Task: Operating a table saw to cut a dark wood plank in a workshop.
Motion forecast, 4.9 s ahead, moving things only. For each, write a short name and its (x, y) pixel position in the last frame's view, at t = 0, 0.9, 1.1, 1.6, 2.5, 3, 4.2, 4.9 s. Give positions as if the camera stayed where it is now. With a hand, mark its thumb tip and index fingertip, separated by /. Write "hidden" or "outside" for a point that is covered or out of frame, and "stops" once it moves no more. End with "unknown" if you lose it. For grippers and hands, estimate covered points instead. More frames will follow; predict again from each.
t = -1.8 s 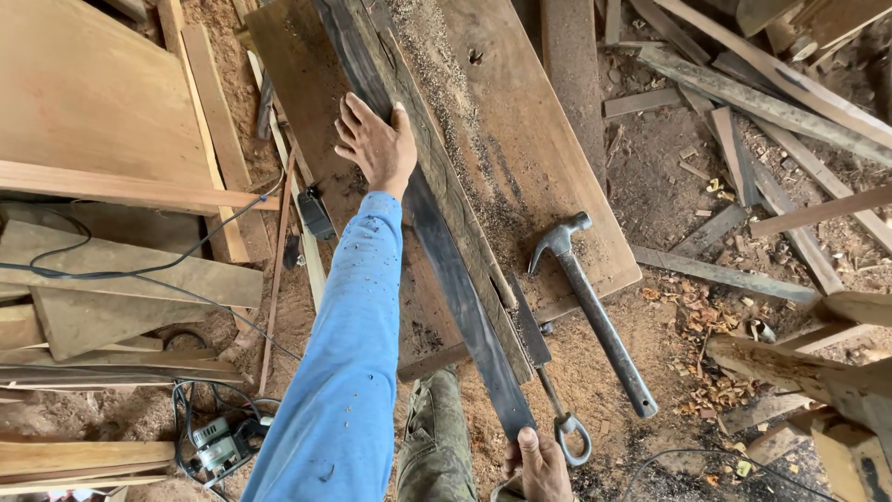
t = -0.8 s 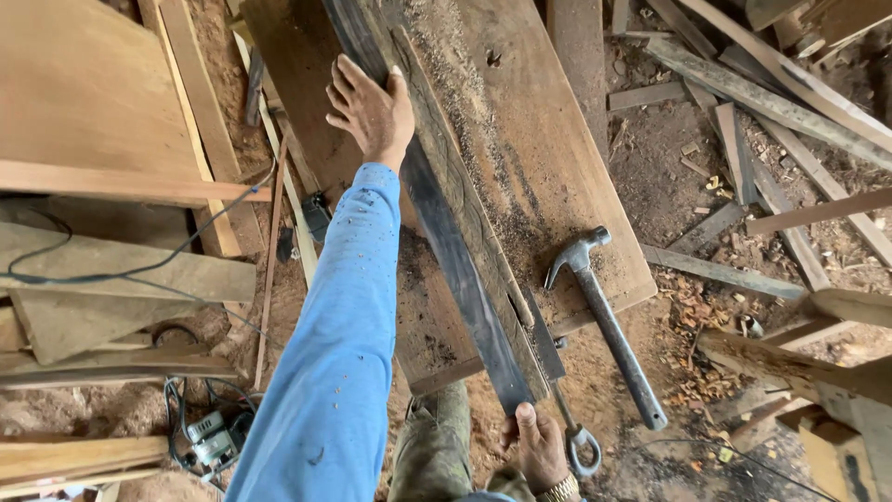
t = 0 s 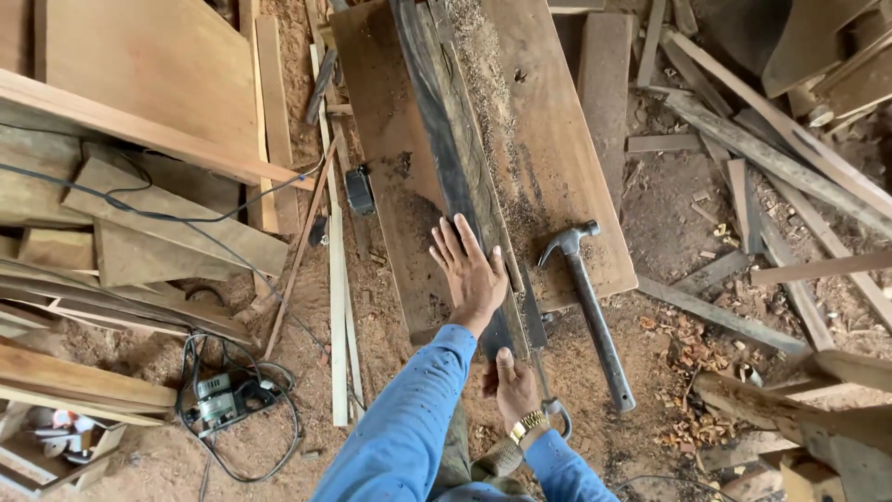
dark wood plank: (446, 160) (450, 132) (451, 126) (448, 122) (442, 113) (445, 118) (448, 104) (444, 100)
left hand: (498, 249)/(455, 217) (495, 207)/(454, 174) (493, 200)/(455, 168) (490, 193)/(452, 160) (481, 170)/(441, 139) (480, 154)/(439, 123) (477, 126)/(438, 95) (472, 111)/(434, 81)
right hand: (504, 350)/(487, 374) (498, 308)/(480, 330) (496, 301)/(478, 324) (495, 292)/(475, 315) (490, 295)/(495, 300) (516, 321)/(542, 286) (518, 317)/(543, 278) (520, 316)/(543, 278)

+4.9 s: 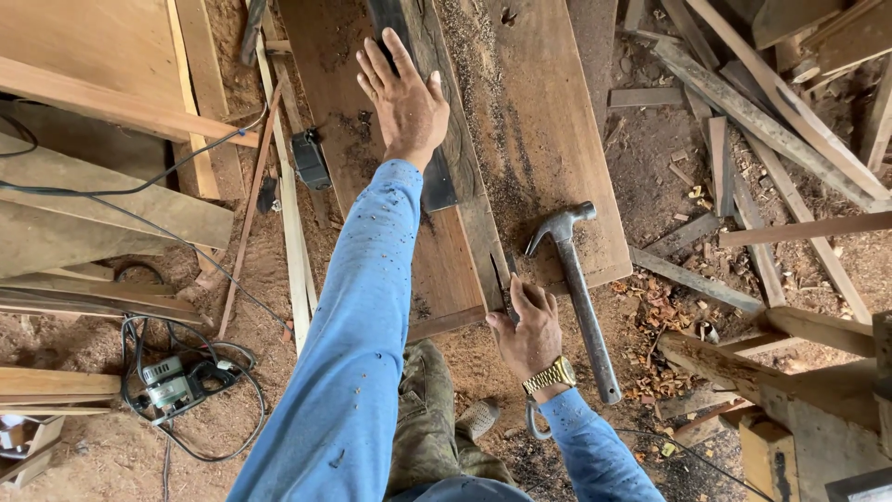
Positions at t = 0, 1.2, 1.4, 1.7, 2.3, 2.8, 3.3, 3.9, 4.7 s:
dark wood plank: (397, 56) (392, 31) (391, 27) (390, 20) outside outside outside outside outside
left hand: (433, 70)/(383, 31) (424, 42)/(375, 3) (422, 38)/outside (419, 27)/outside (419, 11)/outside outside outside outside outside
right hand: (490, 316)/(516, 275) (490, 315)/(517, 274) (490, 315)/(515, 274) (490, 315)/(517, 272) (491, 311)/(518, 270) (493, 308)/(518, 266) (498, 312)/(523, 271) (516, 322)/(540, 278) (513, 305)/(539, 268)

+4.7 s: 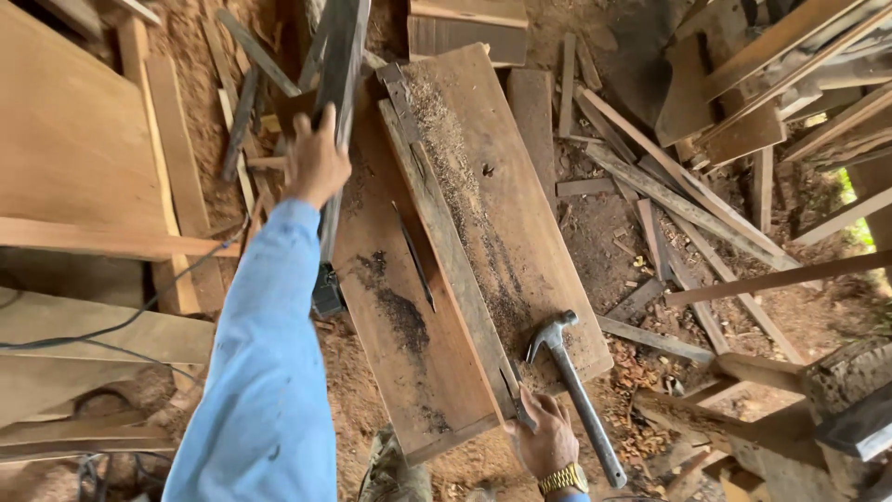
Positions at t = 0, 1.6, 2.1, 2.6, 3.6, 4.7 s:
dark wood plank: (336, 98) outside outside outside (512, 460) (514, 435)
left hand: (345, 151)/(330, 106) outside outside (521, 481)/(515, 463) (522, 401)/(477, 394) (514, 364)/(465, 359)
right hand: (508, 425)/(525, 384) outside outside outside outside outside

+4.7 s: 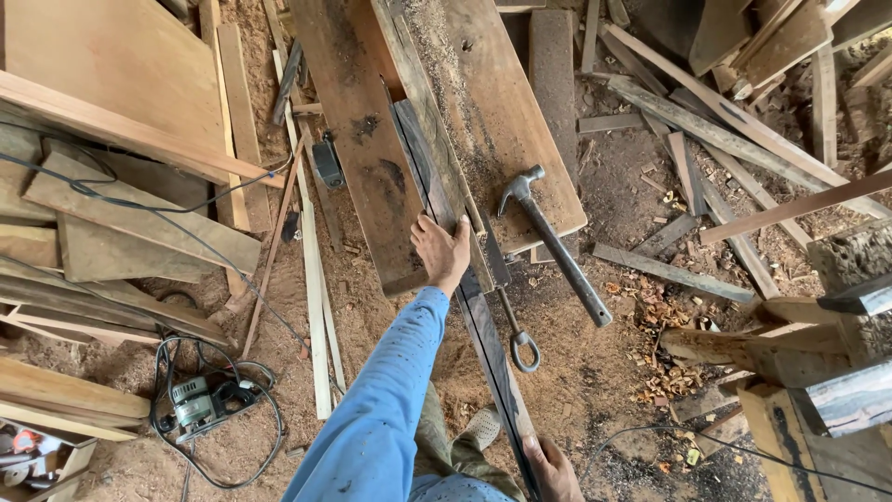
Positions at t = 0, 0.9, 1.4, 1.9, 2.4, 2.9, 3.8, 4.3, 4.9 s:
dark wood plank: (468, 293) (459, 270) (453, 257) (448, 243) (444, 222) (439, 205) (430, 164) (429, 144) (428, 135)
left hand: (465, 220)/(422, 216) (455, 192)/(406, 181) (448, 179)/(399, 168) (444, 166)/(396, 155) (440, 151)/(391, 142) (437, 136)/(389, 126) (430, 103)/(383, 95) (428, 91)/(382, 81) (427, 77)/(378, 70)
right hand: (530, 437)/(525, 443) (519, 405)/(514, 420) (514, 396)/(508, 406) (506, 387)/(512, 388) (492, 392)/(489, 345) (507, 392)/(484, 331) (504, 362)/(479, 296) (494, 355)/(474, 278) (504, 317)/(474, 263)

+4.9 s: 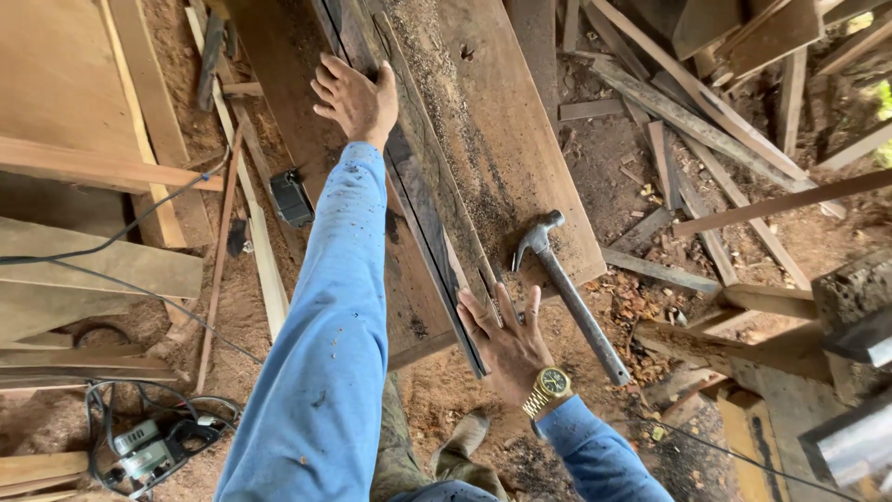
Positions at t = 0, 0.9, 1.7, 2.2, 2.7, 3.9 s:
dark wood plank: (394, 146) (389, 133) (376, 134) (369, 139) (367, 144) (364, 115)
left hand: (386, 62)/(320, 50) (461, 324)/(443, 299) (411, 309)/(358, 290) (402, 309)/(352, 292) stops
right hand: (493, 361)/(458, 303) (478, 330)/(443, 261) (461, 315)/(431, 236) (446, 295)/(415, 212) (438, 273)/(402, 188) (419, 226)/(385, 133)

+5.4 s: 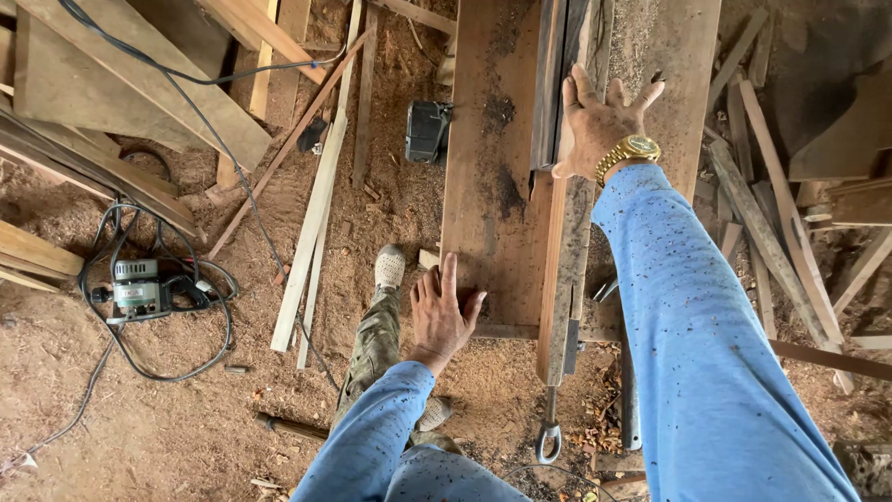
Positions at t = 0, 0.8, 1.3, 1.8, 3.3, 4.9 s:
dark wood plank: (556, 63) (571, 2) outside outside (656, 1) (709, 431)
thin dark wood offcut strip: hidden hidden hidden (560, 20) (332, 227) hidden
left hand: (481, 292)/(446, 252) (477, 305)/(445, 261) (508, 216)/(483, 184) (577, 59)/(537, 61) (311, 267)/(333, 285) (640, 486)/(604, 449)
right hand: (553, 180)/(570, 79) (564, 138)/(583, 29) (568, 116)/(590, 8) (571, 147)/(584, 46) (715, 98)/(714, 117) outside

